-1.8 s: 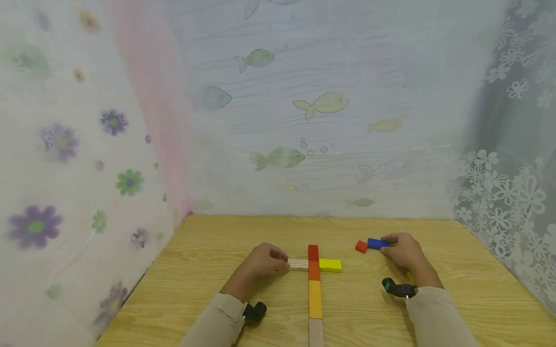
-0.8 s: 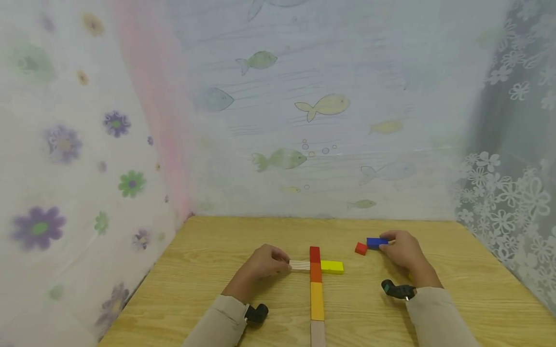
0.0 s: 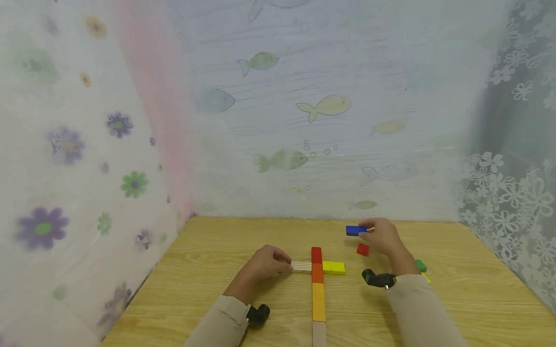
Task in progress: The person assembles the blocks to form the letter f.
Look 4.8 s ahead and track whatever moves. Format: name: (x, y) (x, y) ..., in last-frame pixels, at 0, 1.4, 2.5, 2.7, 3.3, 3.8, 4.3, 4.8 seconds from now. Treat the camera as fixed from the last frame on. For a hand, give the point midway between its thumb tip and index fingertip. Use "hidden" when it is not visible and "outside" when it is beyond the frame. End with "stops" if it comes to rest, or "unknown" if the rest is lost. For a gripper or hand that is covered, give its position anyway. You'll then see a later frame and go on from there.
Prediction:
blue rectangular block: (356, 230) (324, 238) (324, 243) stops
right hand: (356, 231) (325, 237) (325, 242) (326, 244) (329, 244) (326, 262) (327, 266) (327, 267)

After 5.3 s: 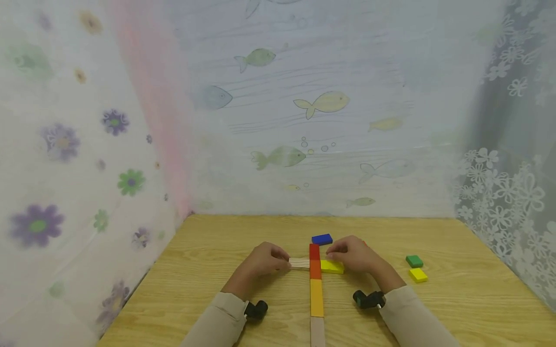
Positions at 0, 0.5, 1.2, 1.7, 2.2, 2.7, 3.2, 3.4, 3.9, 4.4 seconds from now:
small red square block: (362, 246) (362, 246) (362, 246) (362, 246) (362, 246) (362, 246) (361, 246) (360, 246) (359, 245) (351, 237)
right hand: (325, 255) (344, 230) (398, 223) (398, 242) (373, 243) (362, 244) (359, 246) (358, 246) (358, 246) (350, 240)

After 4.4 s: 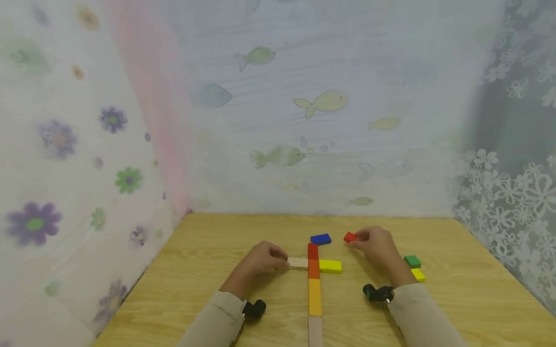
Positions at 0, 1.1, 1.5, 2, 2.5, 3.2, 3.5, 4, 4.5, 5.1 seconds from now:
small red square block: (350, 237) (338, 235) stops
right hand: (349, 240) (336, 237) (337, 239) (336, 239) (337, 238) (340, 236) (340, 237) (341, 237) (340, 240) (356, 238)

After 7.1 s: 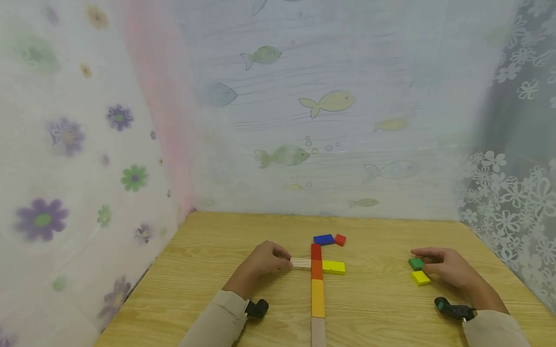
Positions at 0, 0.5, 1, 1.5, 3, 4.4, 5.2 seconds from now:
small green block: (416, 263) (416, 263) (417, 259) (415, 254) (372, 232) (359, 248) (357, 249)
right hand: (412, 259) (413, 258) (412, 257) (411, 253) (367, 233) (355, 248) (354, 250)

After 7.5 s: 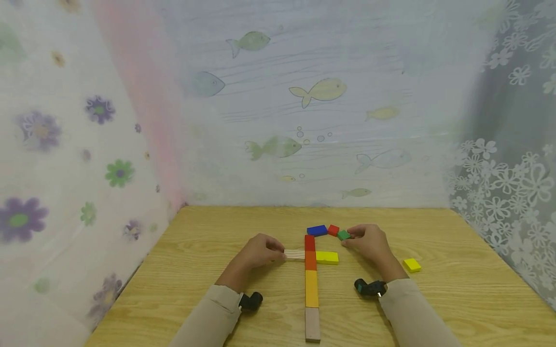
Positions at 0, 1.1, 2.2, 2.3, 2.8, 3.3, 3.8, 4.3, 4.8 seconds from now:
right hand: (342, 237) (342, 236) (364, 238) (368, 238) (382, 239) (391, 246) (394, 250) (395, 254) (396, 257)

